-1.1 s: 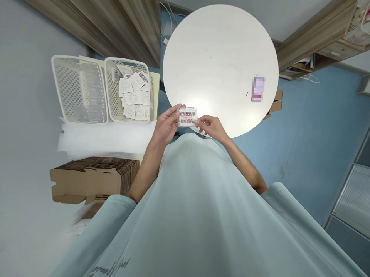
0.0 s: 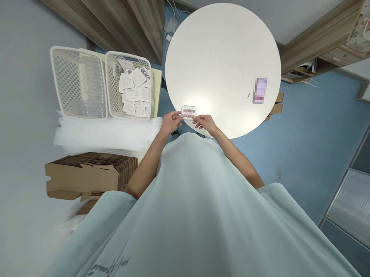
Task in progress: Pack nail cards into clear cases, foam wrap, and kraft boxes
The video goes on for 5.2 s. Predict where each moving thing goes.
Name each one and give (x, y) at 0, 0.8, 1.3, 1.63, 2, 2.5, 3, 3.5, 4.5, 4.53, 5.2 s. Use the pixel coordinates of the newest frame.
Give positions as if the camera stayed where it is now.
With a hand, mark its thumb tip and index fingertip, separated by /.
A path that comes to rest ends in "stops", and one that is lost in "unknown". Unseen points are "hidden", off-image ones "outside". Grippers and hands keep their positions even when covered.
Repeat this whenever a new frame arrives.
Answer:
white foam wrap sheet: hidden hidden hidden hidden (89, 132) (88, 137) (67, 138) (121, 87) (215, 90) (214, 91) (212, 98)
left hand: (186, 115)/(182, 113) (187, 121)/(185, 116) (176, 130)/(176, 127) (151, 134)/(145, 130) (136, 126)/(126, 125) (128, 134)/(134, 132) (125, 136)/(130, 135) (159, 117)/(169, 112) (203, 117)/(206, 115) (203, 118)/(206, 115) (207, 128)/(210, 119)
right hand: (189, 115)/(194, 123) (194, 121)/(194, 121) (189, 125)/(188, 124) (163, 130)/(162, 129) (140, 136)/(140, 135) (137, 135)/(137, 134) (105, 136)/(120, 125) (164, 106)/(167, 89) (223, 108)/(222, 113) (223, 108)/(222, 112) (219, 113)/(222, 115)

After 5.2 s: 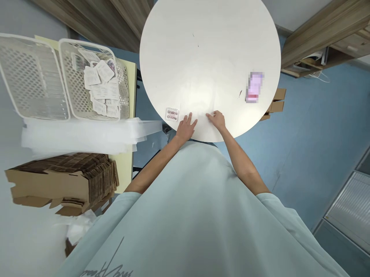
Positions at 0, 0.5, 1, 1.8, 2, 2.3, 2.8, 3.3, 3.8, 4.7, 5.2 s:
clear plastic case with nail card: (172, 115) (174, 116) (191, 120) (195, 120) (195, 120) (189, 120) (191, 121) (191, 121) (191, 121) hidden hidden
white foam wrap sheet: (197, 96) (200, 100) (201, 104) (201, 101) (199, 102) (192, 100) (192, 98) (192, 97) (192, 98) (191, 102) (191, 103)
left hand: (193, 131)/(197, 120) (177, 120)/(178, 112) (189, 125)/(193, 115) (193, 126)/(198, 115) (196, 126)/(196, 114) (186, 116)/(188, 117) (185, 118)/(186, 119) (185, 118)/(185, 120) (189, 120)/(191, 115) (192, 134)/(197, 123) (192, 122)/(189, 120)
right hand: (207, 114)/(211, 115) (212, 121)/(214, 125) (214, 126)/(213, 128) (209, 125)/(208, 127) (204, 124)/(204, 126) (191, 123)/(192, 126) (191, 124)/(191, 126) (197, 122)/(198, 124) (196, 121)/(197, 123) (203, 127)/(195, 120) (197, 120)/(197, 120)

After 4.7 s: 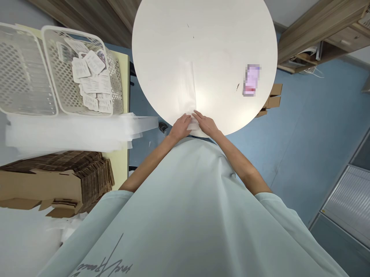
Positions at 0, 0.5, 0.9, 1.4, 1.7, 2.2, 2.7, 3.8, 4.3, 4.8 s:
white foam wrap sheet: (187, 96) (186, 97) (186, 94) (185, 91) (187, 91) (188, 103) (187, 99) (190, 113) (189, 108) (187, 106)
left hand: (189, 130)/(194, 118) (188, 117)/(185, 115) (183, 111)/(181, 114) (188, 106)/(191, 101) (187, 113)/(191, 106) (192, 128)/(190, 115) (186, 112)/(185, 114) (191, 131)/(191, 117) (187, 114)/(184, 116) (186, 111)/(184, 113)
right hand: (200, 122)/(192, 116) (194, 115)/(193, 115) (194, 111)/(195, 112) (193, 108)/(187, 104) (194, 116)/(188, 105) (195, 124)/(191, 116) (194, 107)/(194, 111) (194, 128)/(191, 118) (194, 111)/(193, 108) (195, 105)/(192, 99)

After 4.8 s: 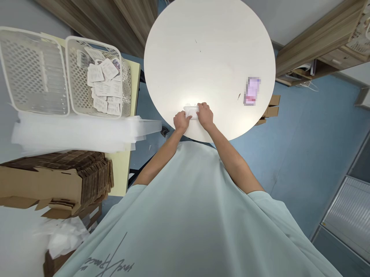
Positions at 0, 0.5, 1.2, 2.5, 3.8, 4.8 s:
white foam wrap sheet: (191, 112) (191, 120) (168, 108) stops
kraft cardboard mailer box: (39, 189) (39, 189) (39, 189) (39, 189) (32, 195) outside
left hand: (190, 116)/(187, 118) (186, 119)/(182, 117) (166, 113)/(165, 108) (116, 170)/(114, 161) (79, 186)/(86, 180) outside
right hand: (199, 112)/(196, 106) (196, 123)/(197, 123) (174, 114)/(175, 114) (161, 140)/(158, 140) (99, 184)/(94, 177) (9, 212)/(62, 184)

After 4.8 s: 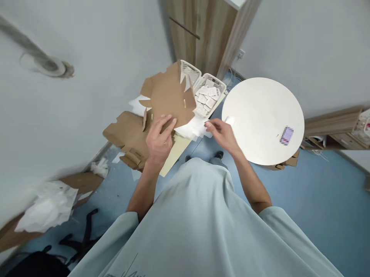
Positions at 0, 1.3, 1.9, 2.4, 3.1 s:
kraft cardboard mailer box: (168, 99) (260, 129) (255, 127) (254, 128) (255, 131)
left hand: (168, 129)/(177, 119) (241, 144)/(244, 142) (237, 142)/(239, 143) (232, 144)/(235, 141) (237, 137)/(237, 133)
right hand: (204, 124)/(203, 127) (267, 146)/(265, 144) (257, 136)/(261, 130) (255, 136)/(257, 130) (246, 149)/(254, 134)

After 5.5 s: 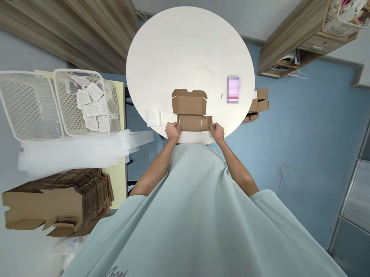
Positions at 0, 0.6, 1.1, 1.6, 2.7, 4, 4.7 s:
white foam wrap sheet: (153, 117) (153, 117) (153, 117) (153, 117) (154, 117) (190, 122) (191, 124)
right hand: (211, 126)/(211, 127) (203, 125)/(204, 125) (202, 124)/(203, 126) (204, 123)/(204, 126) (208, 122)/(208, 126) (194, 123)/(195, 122) (196, 125)/(197, 126)

